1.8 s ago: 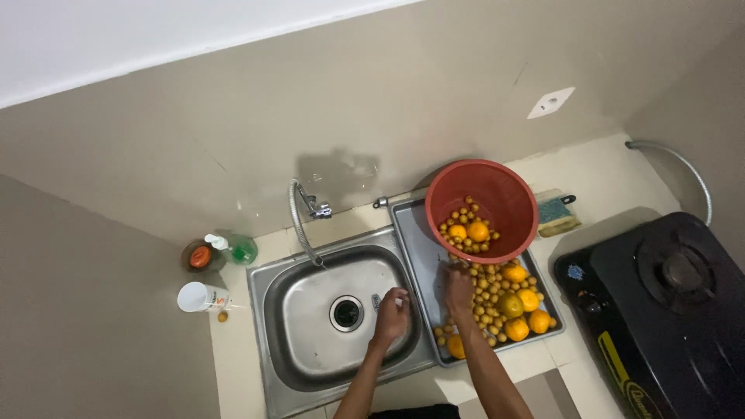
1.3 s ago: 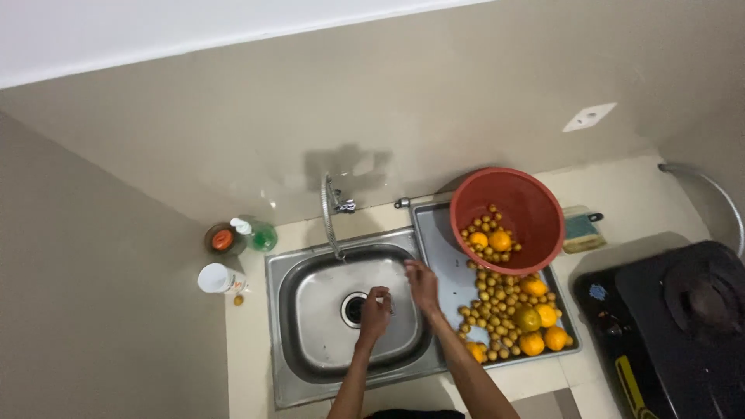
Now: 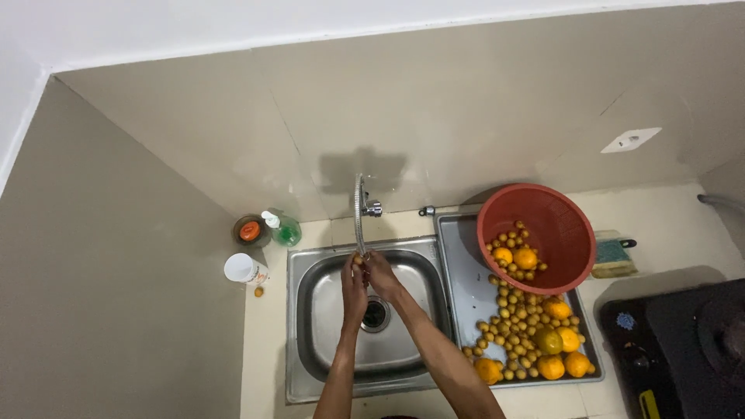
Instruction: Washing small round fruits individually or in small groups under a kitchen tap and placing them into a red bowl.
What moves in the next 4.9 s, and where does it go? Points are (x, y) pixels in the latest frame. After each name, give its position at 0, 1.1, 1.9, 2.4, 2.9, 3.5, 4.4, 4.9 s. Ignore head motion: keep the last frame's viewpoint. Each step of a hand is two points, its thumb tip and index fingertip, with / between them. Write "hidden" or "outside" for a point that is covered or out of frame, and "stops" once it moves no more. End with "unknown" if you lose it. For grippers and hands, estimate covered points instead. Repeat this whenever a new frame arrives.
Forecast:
handful of small yellow-brown fruits: (361, 262) (365, 264) (366, 264) (371, 258) (367, 264) (373, 253) (373, 259) (372, 260)
left hand: (354, 269)/(358, 264) (363, 250)/(362, 260) (370, 256)/(366, 258) (368, 253)/(367, 259) (371, 251)/(372, 257) stops
right hand: (361, 256)/(357, 262) (396, 273)/(388, 272) (384, 264)/(378, 262) (380, 247)/(372, 247) (370, 252)/(359, 260) (379, 246)/(368, 248) stops

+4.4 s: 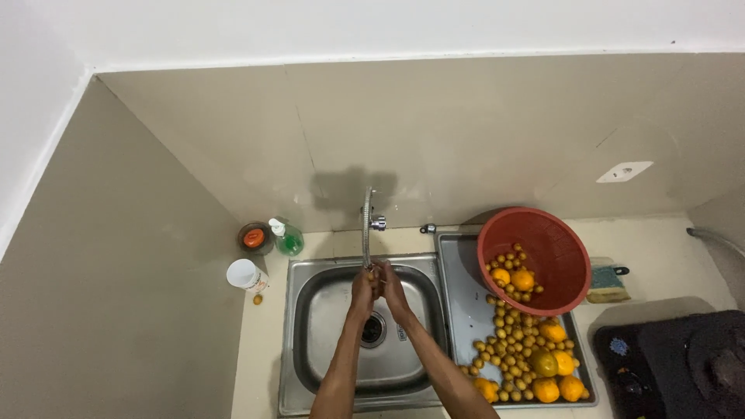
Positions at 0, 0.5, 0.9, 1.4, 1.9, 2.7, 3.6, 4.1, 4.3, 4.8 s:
left hand: (373, 264)/(375, 268) (372, 264)/(373, 269) (370, 264)/(370, 270) (346, 270)/(358, 274) (345, 278)/(365, 291) (345, 277)/(369, 287) (346, 277)/(367, 291) (347, 274)/(371, 286) (356, 276)/(372, 289) (369, 278)/(375, 285)
right hand: (387, 258)/(368, 262) (385, 259)/(367, 263) (383, 260)/(377, 255) (365, 267)/(361, 268) (371, 265)/(362, 281) (365, 267)/(359, 275) (361, 269)/(359, 269) (361, 271)/(361, 267) (360, 272)/(361, 266) (373, 284)/(374, 274)

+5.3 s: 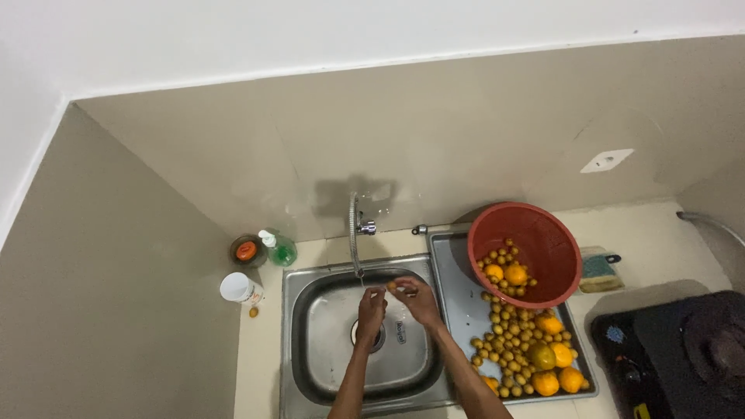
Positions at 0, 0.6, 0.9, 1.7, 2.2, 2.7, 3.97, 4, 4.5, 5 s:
handful of small yellow-brown fruits: (393, 287) (513, 269) (521, 268) hidden hidden hidden hidden hidden hidden hidden
small bunch of yellow-brown fruits: hidden hidden (472, 361) (469, 364) (467, 358) (383, 292) (360, 277) (360, 277) (357, 280) (355, 285)
left hand: (382, 289)/(386, 291) (444, 324)/(447, 323) (477, 353)/(475, 345) (475, 377)/(481, 356) (475, 365)/(483, 363) (376, 285)/(385, 285) (355, 268)/(362, 271) (353, 268)/(361, 271) (344, 269)/(357, 271) (344, 281)/(363, 283)
right hand: (386, 288)/(392, 278) (500, 261)/(508, 257) (508, 262)/(514, 257) (510, 300)/(511, 292) (486, 319)/(486, 312) (440, 307)/(438, 295) (366, 269)/(362, 260) (365, 269)/(361, 260) (351, 277)/(348, 278) (347, 272)/(342, 289)

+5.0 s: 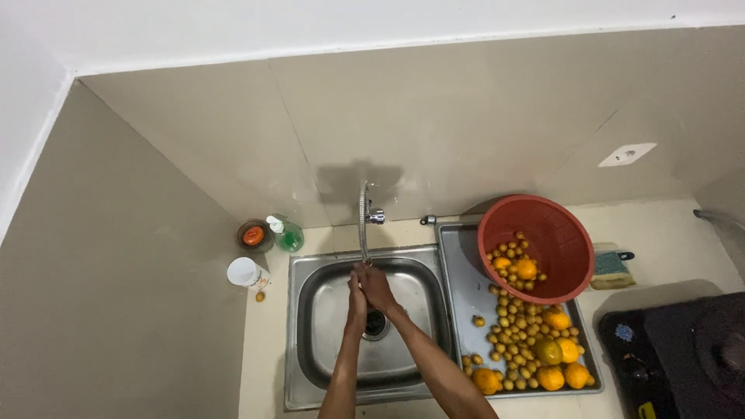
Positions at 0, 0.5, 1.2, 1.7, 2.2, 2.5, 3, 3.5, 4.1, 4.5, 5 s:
left hand: (352, 272)/(371, 274) (344, 272)/(365, 280) (355, 263)/(367, 259) (360, 258)/(362, 254) (352, 261)/(371, 268) (351, 262)/(370, 273) (357, 260)/(373, 263) (366, 263)/(364, 254) (360, 264)/(372, 263) (373, 262)/(370, 267) (376, 262)/(369, 266)
right hand: (356, 263)/(350, 280) (368, 263)/(365, 269) (360, 262)/(363, 267) (361, 260)/(360, 269) (359, 259)/(355, 272) (362, 261)/(357, 275) (361, 261)/(355, 279) (361, 260)/(355, 282) (378, 259)/(375, 257) (392, 265)/(381, 266) (389, 266)/(382, 284)

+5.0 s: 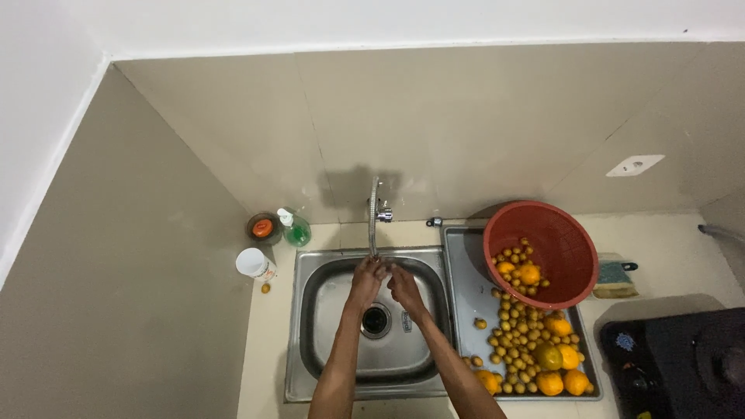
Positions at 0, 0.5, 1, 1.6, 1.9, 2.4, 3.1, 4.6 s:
small bunch of yellow-brown fruits: (376, 267) (374, 265) (376, 264) (379, 260) (402, 275) (519, 254) (526, 261) hidden
single small yellow-brown fruit: (480, 324) (480, 324) (480, 324) (480, 324) (480, 324) (480, 324) (480, 324) (381, 269)
left hand: (382, 259)/(375, 263) (369, 252)/(377, 260) (376, 257)/(372, 259) (380, 257)/(372, 253) (385, 274)/(378, 276) (400, 337)/(394, 336) (397, 344)/(392, 347) (357, 344)/(360, 346)
right hand: (395, 263)/(387, 280) (393, 265)/(382, 277) (394, 266)/(381, 275) (388, 259)/(382, 249) (398, 280)/(400, 268) (515, 257)/(519, 250) (519, 263)/(519, 263) (387, 260)/(383, 275)

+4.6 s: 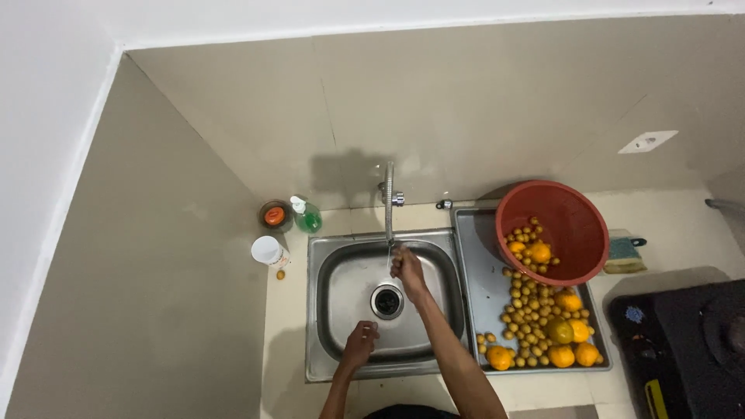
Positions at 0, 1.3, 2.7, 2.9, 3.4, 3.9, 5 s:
single small yellow-brown fruit: (397, 253) (385, 241) (390, 246) (387, 247) (391, 252) stops
left hand: (375, 326)/(377, 327) (371, 313)/(375, 316) (367, 313)/(372, 317) (370, 309)/(377, 309) (385, 243)/(395, 240) (388, 238)/(388, 246) (396, 240)/(393, 246)
right hand: (402, 243)/(398, 258) (387, 236)/(383, 232) (394, 233)/(391, 240) (390, 233)/(387, 241) (399, 240)/(395, 233) (410, 241)/(396, 242) (408, 252)/(398, 252)

